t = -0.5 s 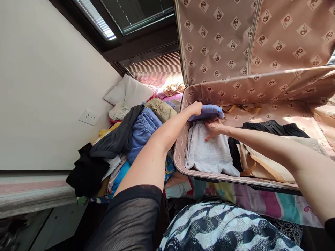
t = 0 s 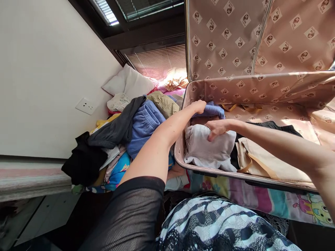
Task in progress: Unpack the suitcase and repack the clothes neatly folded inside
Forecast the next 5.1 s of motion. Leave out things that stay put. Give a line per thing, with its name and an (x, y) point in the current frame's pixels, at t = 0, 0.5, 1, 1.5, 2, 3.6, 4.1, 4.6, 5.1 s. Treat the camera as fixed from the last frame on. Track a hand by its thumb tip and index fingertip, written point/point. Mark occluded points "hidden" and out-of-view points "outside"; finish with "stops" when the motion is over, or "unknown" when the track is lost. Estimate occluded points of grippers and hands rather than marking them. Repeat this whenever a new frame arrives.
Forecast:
folded periwinkle shorts: (210, 111) (211, 112) (212, 113) (211, 112) (207, 114) (207, 118) stops
tan strap with large grey buckle: (261, 165) (261, 165) (261, 165) (261, 165) (261, 165) (249, 164) (258, 168) (266, 172) (300, 197)

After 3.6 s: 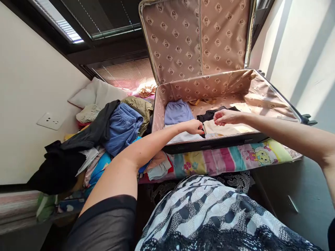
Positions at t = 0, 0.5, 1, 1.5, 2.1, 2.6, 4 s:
tan strap with large grey buckle: (204, 130) (210, 132) (212, 131) (221, 130) (224, 137) stops
right hand: (213, 125)/(217, 123) (217, 138)/(218, 136) (213, 141)/(213, 136) (221, 133)/(222, 131) (232, 139)/(225, 140) (236, 134)/(228, 133) (232, 139)/(231, 142)

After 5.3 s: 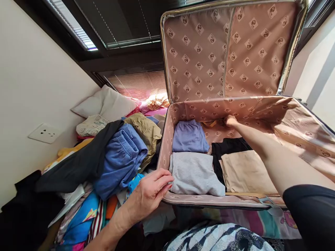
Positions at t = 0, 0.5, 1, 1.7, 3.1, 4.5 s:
tan strap with small clip: (222, 123) (229, 106) (227, 102) (229, 101) hidden (226, 105)
left hand: (169, 182)/(175, 182) (170, 170)/(176, 170) (169, 167)/(176, 168) (166, 169)/(173, 169) (193, 146)/(195, 149) (198, 116)/(202, 110)
right hand: (217, 119)/(219, 121) (234, 97)/(235, 98) (222, 93)/(224, 92) (230, 91)/(229, 91) unknown

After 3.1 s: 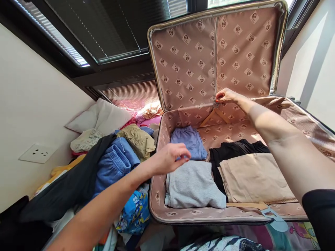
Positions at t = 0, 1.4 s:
left hand: (187, 157)/(189, 160) (192, 123)/(196, 117)

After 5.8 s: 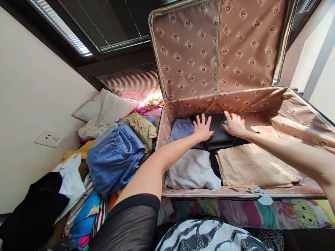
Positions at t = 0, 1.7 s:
dark grey trousers: (218, 132) (213, 149)
blue elastic-waist shorts: (114, 158) (125, 149)
left hand: (212, 132)/(210, 117) (102, 152)/(95, 148)
right hand: (220, 126)/(220, 113) (177, 137)/(176, 132)

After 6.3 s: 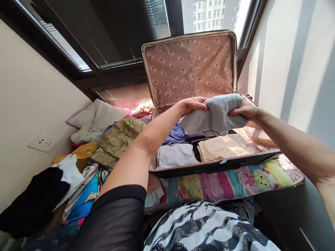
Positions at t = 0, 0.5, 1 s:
folded pale blue garment: (216, 115) (227, 113) (223, 119)
left hand: (211, 111)/(216, 106) (211, 119)/(210, 115) (214, 119)/(215, 113)
right hand: (226, 113)/(225, 106) (236, 108)/(236, 104) (234, 114)/(234, 111)

